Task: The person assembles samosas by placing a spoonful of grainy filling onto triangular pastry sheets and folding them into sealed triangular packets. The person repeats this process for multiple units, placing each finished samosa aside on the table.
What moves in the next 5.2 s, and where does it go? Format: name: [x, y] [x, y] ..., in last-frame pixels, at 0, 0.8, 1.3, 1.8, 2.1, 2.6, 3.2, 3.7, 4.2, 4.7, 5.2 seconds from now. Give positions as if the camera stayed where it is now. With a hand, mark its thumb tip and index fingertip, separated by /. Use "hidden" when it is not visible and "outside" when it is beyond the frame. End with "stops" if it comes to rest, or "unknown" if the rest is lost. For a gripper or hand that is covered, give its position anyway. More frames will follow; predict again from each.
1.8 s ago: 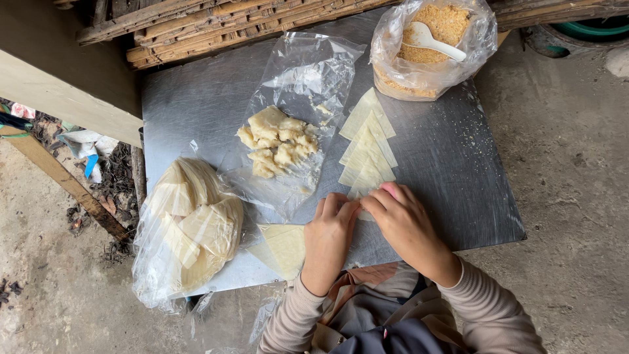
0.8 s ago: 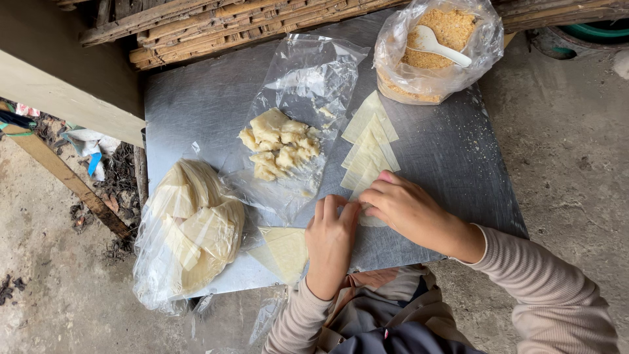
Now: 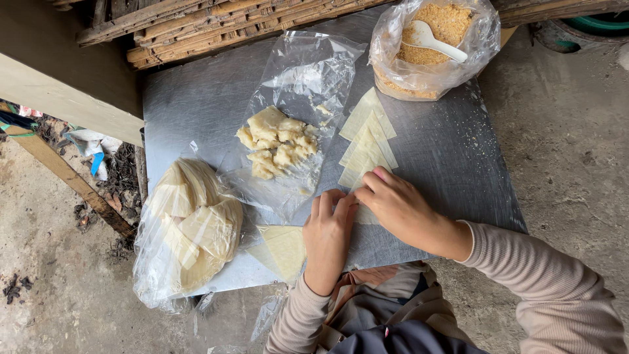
white plastic spoon: [433, 41] [433, 41] [433, 41] [433, 41] [433, 41] [433, 41] [433, 41] [433, 41] [433, 41] [443, 48] [456, 28]
triangular pastry sheet (first samosa): [353, 196] [350, 192] [348, 183] [343, 200] [333, 207] [325, 200] [317, 209] [233, 300] [255, 287] hidden hidden
triangular pastry sheet (second samosa): [366, 212] [366, 212] [366, 212] [366, 212] [366, 212] [366, 212] [366, 212] [366, 212] [366, 212] [366, 212] [383, 210]
left hand: [354, 206]/[351, 196] [352, 208]/[350, 187] [351, 208]/[344, 178] [347, 208]/[339, 193] [338, 211]/[330, 200] [322, 212]/[318, 201] [313, 221]/[309, 208] [235, 310]/[230, 305] [260, 291]/[251, 285] [333, 340]/[338, 331] [367, 234]/[371, 219]
right hand: [370, 202]/[363, 196] [364, 195]/[359, 185] [359, 186]/[351, 160] [358, 201]/[350, 189] [358, 205]/[326, 197] [364, 209]/[325, 210] [353, 213]/[340, 212] [414, 183]/[407, 183] [462, 147]/[460, 139] [458, 59]/[462, 45] [487, 22]/[488, 20]

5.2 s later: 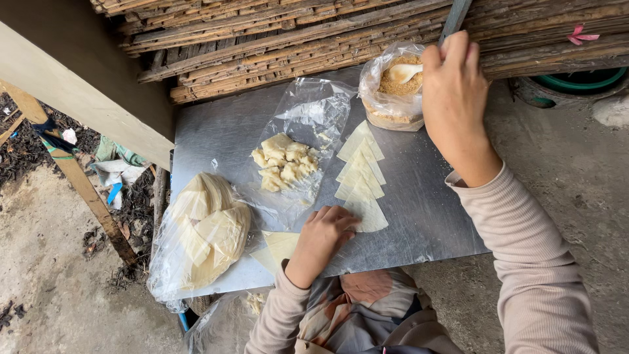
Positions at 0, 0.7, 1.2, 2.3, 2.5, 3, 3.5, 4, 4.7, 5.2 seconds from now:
white plastic spoon: [417, 71] [424, 76] [417, 151] [360, 245] [360, 244] [429, 118] [402, 84] [406, 90] stops
triangular pastry sheet (second samosa): [366, 211] [362, 227] [361, 229] [344, 236] [343, 235] [348, 235] stops
left hand: [353, 235]/[356, 221] [359, 251]/[357, 243] [354, 264]/[351, 252] [324, 257]/[325, 247] [328, 257]/[326, 241] [344, 256]/[343, 243] [341, 258]/[346, 246] [344, 262]/[348, 247] stops
right hand: [438, 67]/[439, 66] [469, 63]/[454, 63] [461, 140]/[450, 141] [391, 255]/[384, 247] [393, 252]/[388, 247] [474, 117]/[463, 120] [431, 92]/[425, 76] [373, 261]/[380, 245] [361, 266]/[367, 243] [363, 268]/[359, 244]

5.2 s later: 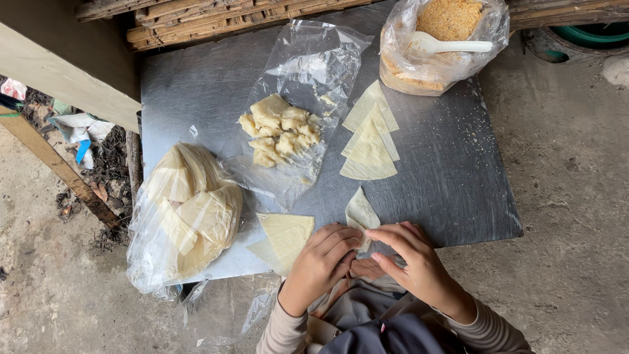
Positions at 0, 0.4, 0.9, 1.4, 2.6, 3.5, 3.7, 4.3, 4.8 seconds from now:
left hand: [355, 256]/[359, 239] [356, 252]/[356, 241] [359, 252]/[356, 235] [359, 253]/[360, 233] [355, 255]/[355, 235] [359, 216]/[355, 211] [362, 233]/[356, 219] [353, 229]/[357, 219] [355, 223]/[354, 213]
right hand: [374, 256]/[370, 230] [371, 254]/[367, 235] [371, 252]/[369, 238] [372, 252]/[372, 244] [372, 245]/[368, 234] [370, 214]/[374, 209] [371, 217]/[373, 212] [365, 228]/[368, 220] [362, 218]/[364, 213]

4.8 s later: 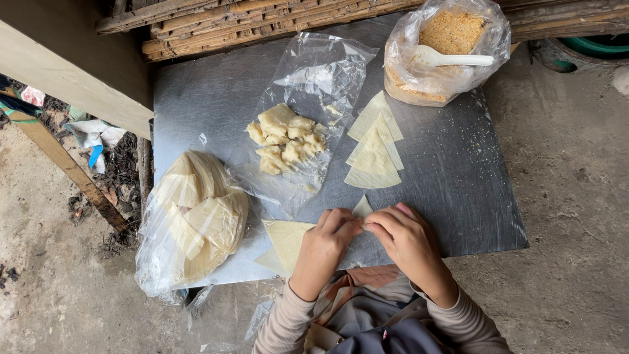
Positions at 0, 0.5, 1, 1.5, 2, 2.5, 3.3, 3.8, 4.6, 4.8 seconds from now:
triangular pastry sheet (second samosa): [363, 215] [363, 214] [364, 213] [364, 212] [366, 214] [365, 213] [362, 210] [356, 208] [288, 264] hidden
left hand: [360, 231]/[359, 221] [353, 234]/[359, 221] [357, 229]/[357, 218] [363, 225]/[358, 214] [363, 227]/[362, 217] [362, 226]/[361, 210] [359, 223]/[359, 207] [360, 223]/[362, 205] [290, 275]/[280, 261] [211, 317]/[205, 314]
right hand: [367, 226]/[369, 221] [368, 225]/[370, 219] [369, 223]/[368, 214] [368, 219]/[367, 209] [365, 225]/[370, 215] [366, 220]/[368, 210] [370, 214]/[370, 204] [373, 212]/[370, 199] [424, 228]/[420, 216] [428, 230]/[423, 221]

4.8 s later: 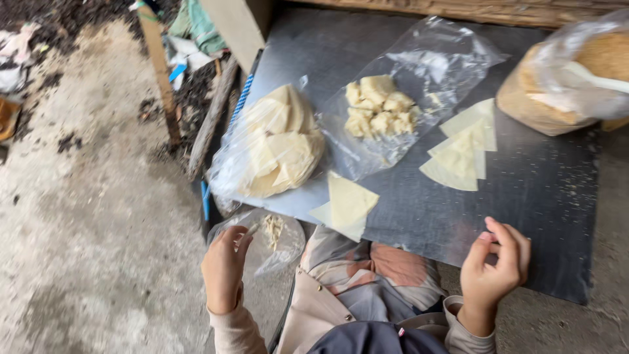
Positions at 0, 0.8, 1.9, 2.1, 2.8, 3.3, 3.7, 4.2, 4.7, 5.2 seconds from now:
white plastic spoon: [604, 82] [604, 82] [604, 82] [585, 77] [599, 74] [602, 74] outside [532, 158] [477, 175] [478, 172]
left hand: [249, 236]/[244, 232] [323, 292]/[335, 266] [450, 212]/[458, 200] [436, 190]/[440, 180] [431, 182]/[439, 169] [431, 179]/[440, 170] [435, 178]/[446, 171] [435, 173]/[443, 167] [423, 169]/[436, 157] [423, 169]/[433, 154]
right hand: [489, 232]/[489, 221] [499, 233]/[502, 221] outside outside outside outside outside [617, 171]/[595, 165] [525, 179]/[516, 173] [525, 181]/[519, 170]

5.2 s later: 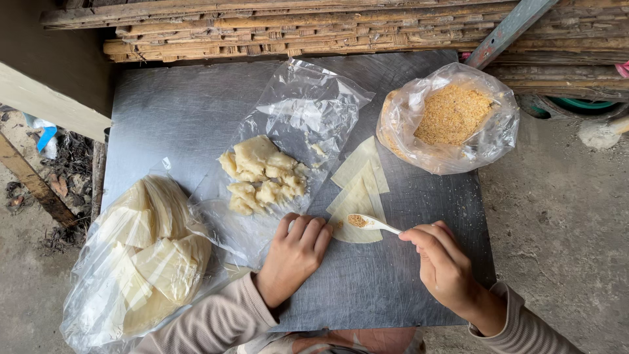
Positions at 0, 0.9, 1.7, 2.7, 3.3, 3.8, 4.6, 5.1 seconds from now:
white plastic spoon: [376, 225] [417, 214] [462, 118] [460, 127] stops
left hand: [318, 242]/[324, 223] [334, 258]/[351, 236] [329, 265]/[354, 241] [334, 263]/[348, 243] [333, 258]/[349, 238] [329, 257]/[349, 230] [356, 244]/[352, 235] [355, 237]/[351, 230]
right hand: [416, 238]/[407, 231] [473, 227]/[456, 225] [494, 130]/[492, 113] [366, 251]/[364, 235] [363, 248]/[360, 235] [362, 254]/[361, 236] [368, 238]/[367, 234] [365, 232]/[368, 230]

